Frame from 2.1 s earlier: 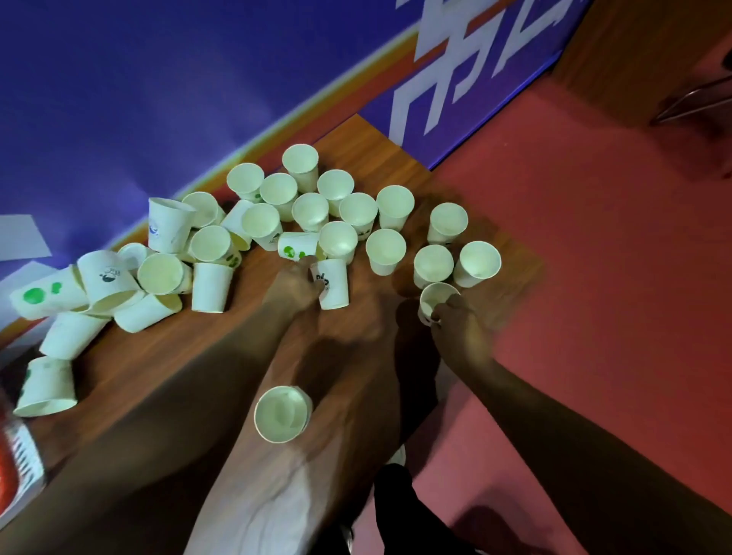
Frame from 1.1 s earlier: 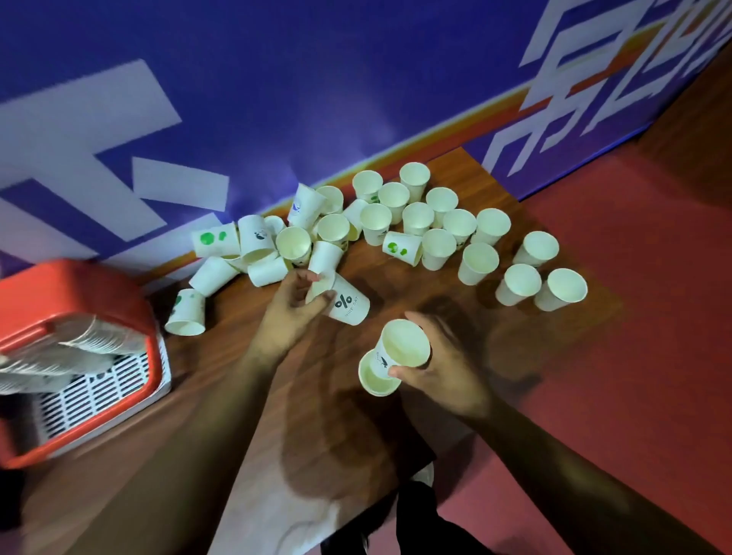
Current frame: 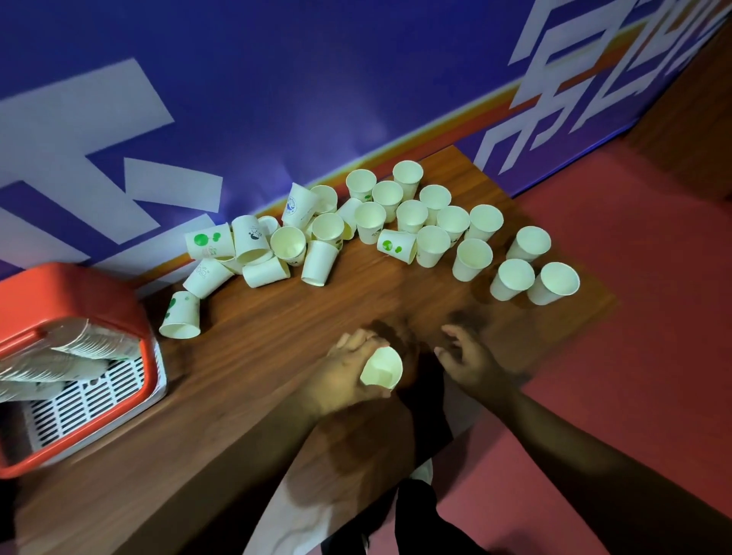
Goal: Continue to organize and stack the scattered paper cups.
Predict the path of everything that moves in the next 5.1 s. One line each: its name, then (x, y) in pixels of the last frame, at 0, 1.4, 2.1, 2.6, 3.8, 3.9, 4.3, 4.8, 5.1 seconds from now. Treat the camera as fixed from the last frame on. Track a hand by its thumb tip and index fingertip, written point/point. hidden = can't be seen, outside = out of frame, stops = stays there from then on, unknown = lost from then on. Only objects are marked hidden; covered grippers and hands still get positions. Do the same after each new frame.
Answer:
stack of white paper cups with HELLO print: (381, 372) (381, 372) (381, 372) (381, 372) (347, 379) (318, 377) (191, 424) (159, 441) (189, 392)
white paper cup with blue logo: (431, 245) (417, 258) (388, 307) (384, 366) hidden hidden hidden hidden hidden
plain white paper cup: (319, 263) (324, 278) (320, 285) (324, 309) (342, 347) (316, 340) hidden hidden hidden
white paper cup with percent sign: (265, 271) (265, 271) (265, 271) (265, 271) (265, 271) (265, 271) (244, 385) (253, 379) (252, 354)
left hand: (392, 395)/(388, 345) (321, 269)/(314, 253) (303, 270)/(300, 276) (307, 295)/(301, 298) (350, 375)/(317, 324) (322, 368)/(294, 332) (190, 402)/(175, 389) (163, 429)/(143, 407) (189, 421)/(168, 378)
right hand: (436, 351)/(440, 329) (422, 266)/(423, 265) (389, 326)/(401, 327) (374, 385)/(385, 332) (359, 376)/(358, 358) (334, 367)/(332, 357) (245, 396)/(266, 384) (229, 398)/(249, 372) (214, 359)/(225, 334)

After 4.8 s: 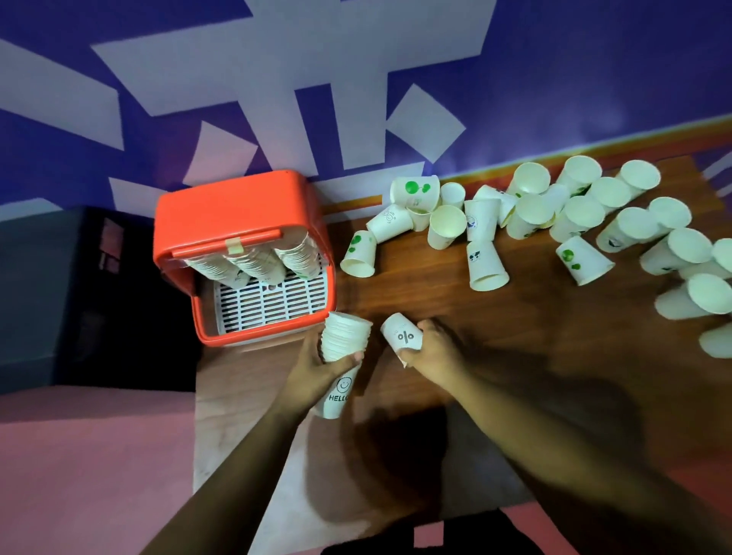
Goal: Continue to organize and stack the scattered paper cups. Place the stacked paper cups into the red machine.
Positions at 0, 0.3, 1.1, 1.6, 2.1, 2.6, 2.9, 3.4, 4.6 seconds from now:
stack of white paper cups with HELLO print: (340, 365) (372, 330) (412, 310) (433, 297) (479, 304) (394, 340) (308, 346) (208, 302) (216, 293)
white paper cup with percent sign: (403, 336) (423, 318) (405, 301) hidden hidden hidden hidden hidden hidden
white paper cup with panda print: (486, 266) (486, 266) (484, 263) (492, 269) (501, 287) (394, 298) (296, 317) (199, 287) (211, 285)
left hand: (361, 358)/(341, 330) (383, 360)/(368, 312) (434, 314)/(403, 287) (448, 321)/(423, 281) (491, 335)/(469, 289) (416, 355)/(378, 320) (325, 373)/(299, 335) (208, 332)/(194, 289) (216, 317)/(202, 287)
right hand: (400, 350)/(419, 331) (429, 312)/(432, 290) (475, 269)/(500, 263) (505, 256)/(501, 246) (500, 280)/(485, 265) (423, 297)/(407, 293) (323, 325)/(318, 309) (217, 315)/(236, 275) (225, 309)/(231, 276)

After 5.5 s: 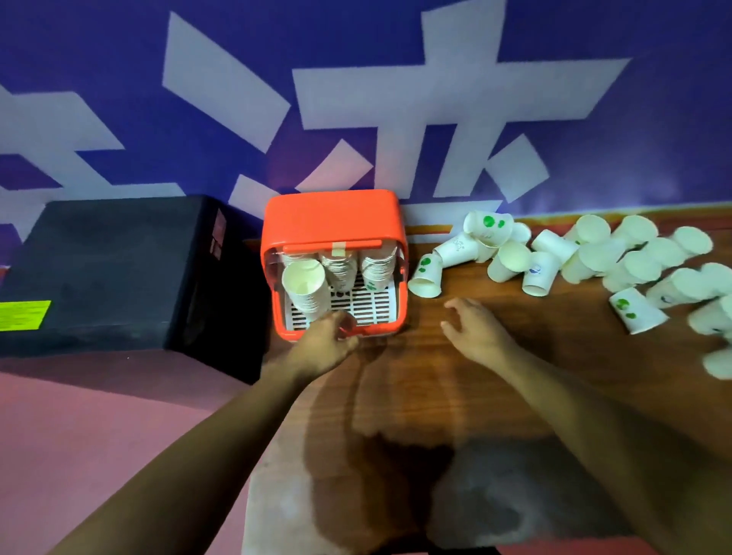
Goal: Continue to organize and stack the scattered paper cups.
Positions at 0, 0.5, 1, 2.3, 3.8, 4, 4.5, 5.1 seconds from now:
white paper cup with green dots: (427, 276) (433, 272) (439, 304) (483, 339) (543, 363) (549, 361) stops
white paper cup with small print: (509, 261) (509, 261) (511, 260) (524, 300) (547, 359) stops
white paper cup with green print: (637, 310) (637, 310) (637, 310) (637, 310) (637, 310) (637, 310) (634, 303) (617, 319)
left hand: (357, 338)/(353, 329) (448, 287)/(437, 265) (445, 331)/(455, 291) (497, 357)/(486, 326) (546, 367)/(543, 338) (552, 365)/(549, 340) (550, 287)/(538, 267) (559, 282)/(548, 270)
right hand: (442, 322)/(445, 302) (544, 287)/(552, 270) (529, 276)/(526, 264) (534, 309)/(540, 286) (555, 381)/(553, 336) (563, 377)/(560, 333) (638, 314)/(655, 301) (621, 333)/(634, 311)

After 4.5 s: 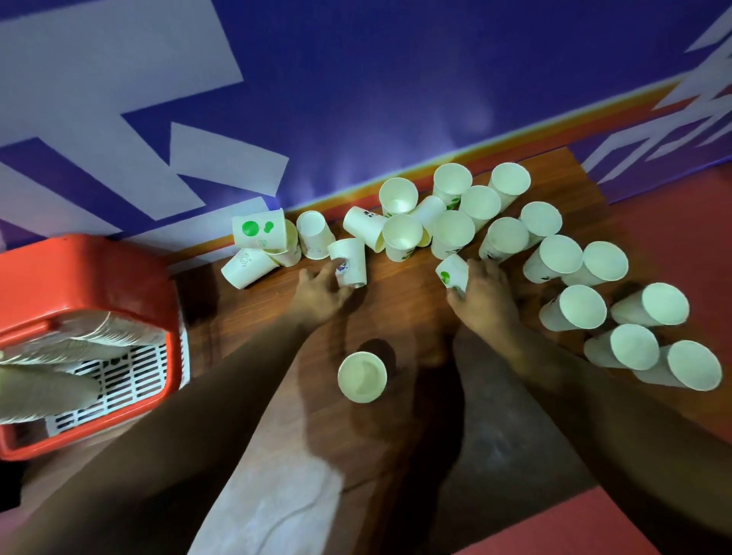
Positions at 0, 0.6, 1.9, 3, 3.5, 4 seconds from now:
white paper cup with blue logo: (349, 262) (355, 273) (316, 373) (355, 389) (374, 393) (399, 398)
white paper cup with green print: (455, 274) (436, 300) (361, 403) hidden hidden hidden
left hand: (351, 285)/(342, 260) (363, 275)/(348, 264) (327, 399)/(300, 342) (343, 405)/(334, 364) (480, 361)/(466, 329) (604, 332)/(598, 305)
right hand: (451, 292)/(471, 269) (434, 321)/(450, 286) (365, 360)/(368, 329) (383, 403)/(398, 368) (591, 392)/(605, 369) (656, 378)/(654, 359)

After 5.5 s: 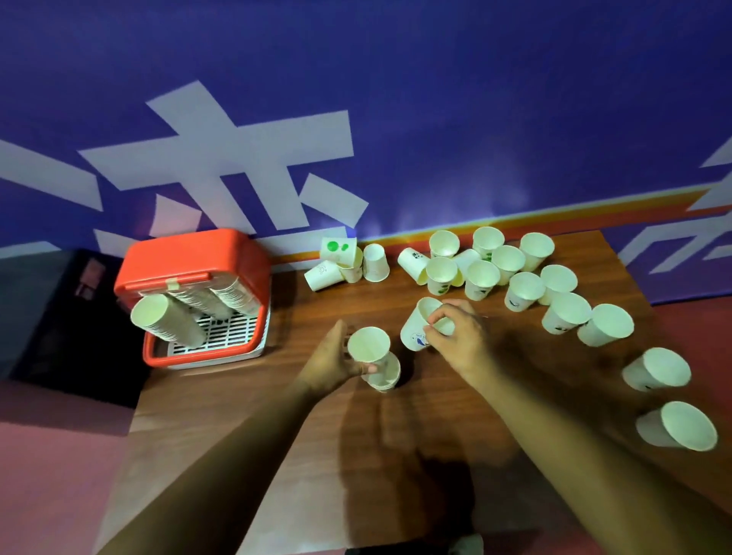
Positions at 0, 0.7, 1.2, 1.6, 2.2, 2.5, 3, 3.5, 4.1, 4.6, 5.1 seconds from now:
white paper cup: (369, 348) (380, 369) hidden hidden hidden hidden hidden hidden hidden hidden hidden
white paper cup with blue logo: (426, 324) (403, 339) (377, 374) (382, 378) hidden hidden hidden (406, 379) stops
white paper cup with blue logo: (657, 371) (657, 371) (657, 371) (657, 371) (657, 371) (657, 371) (662, 370) (633, 395) (610, 365) (575, 385) (471, 336)
white paper cup: (677, 427) (677, 427) (677, 427) (677, 427) (677, 427) (682, 427) (668, 425) (689, 427) (676, 396) (627, 381) (545, 339)
left hand: (378, 371)/(362, 336) (373, 387)/(366, 339) (363, 390)/(367, 360) (370, 370)/(369, 349) (545, 335)/(541, 308) (662, 370)/(666, 348) (655, 376)/(666, 364) (642, 381)/(634, 375) (635, 381)/(609, 345) (605, 376)/(582, 358) (495, 348)/(477, 314)
right hand: (427, 332)/(432, 328) (403, 348)/(414, 312) (375, 392)/(376, 347) (391, 381)/(406, 343) (658, 378)/(683, 370) (698, 428)/(713, 403) (678, 445)/(699, 411) (689, 437)/(719, 418) (668, 403)/(708, 385) (623, 392)/(646, 369) (539, 351)/(559, 319)

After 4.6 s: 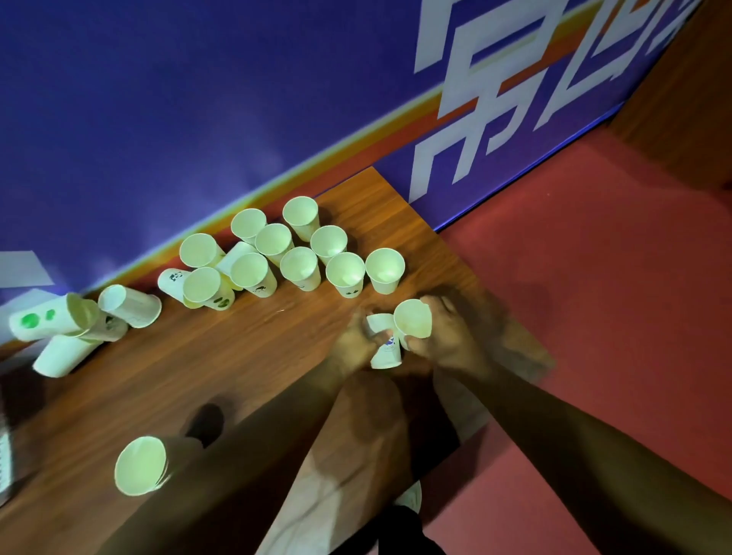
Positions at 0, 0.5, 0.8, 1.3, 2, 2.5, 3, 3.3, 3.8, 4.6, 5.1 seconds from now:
white paper cup with blue logo: (383, 341) (214, 369) (113, 434) (170, 443) hidden hidden hidden hidden hidden hidden hidden
white paper cup: (413, 322) (284, 340) (185, 379) (143, 415) (131, 467) (138, 467) stops
white paper cup with dark print: (345, 275) (345, 275) (345, 275) (345, 275) (345, 275) (345, 275) (345, 275) (346, 273) (353, 276) (173, 369) (102, 441)
white paper cup: (384, 270) (384, 270) (384, 270) (384, 270) (384, 270) (384, 270) (384, 270) (385, 269) (384, 272) (273, 311) (183, 363)
left hand: (390, 329)/(372, 317) (210, 388)/(193, 348) (109, 469)/(84, 425) (151, 490)/(141, 424) (120, 500)/(123, 444) (102, 449)/(108, 415) (286, 298)/(280, 267) (347, 280)/(325, 242) (357, 283)/(346, 245) (161, 388)/(141, 349) (64, 476)/(56, 436)
right hand: (402, 342)/(418, 305) (269, 363)/(287, 312) (174, 407)/(191, 347) (128, 441)/(144, 377) (113, 511)/(119, 439) (148, 443)/(182, 375) (362, 297)/(386, 260) (378, 283)/(399, 233) (374, 286)/(384, 245) (245, 341)/(257, 283) (142, 404)/(157, 338)

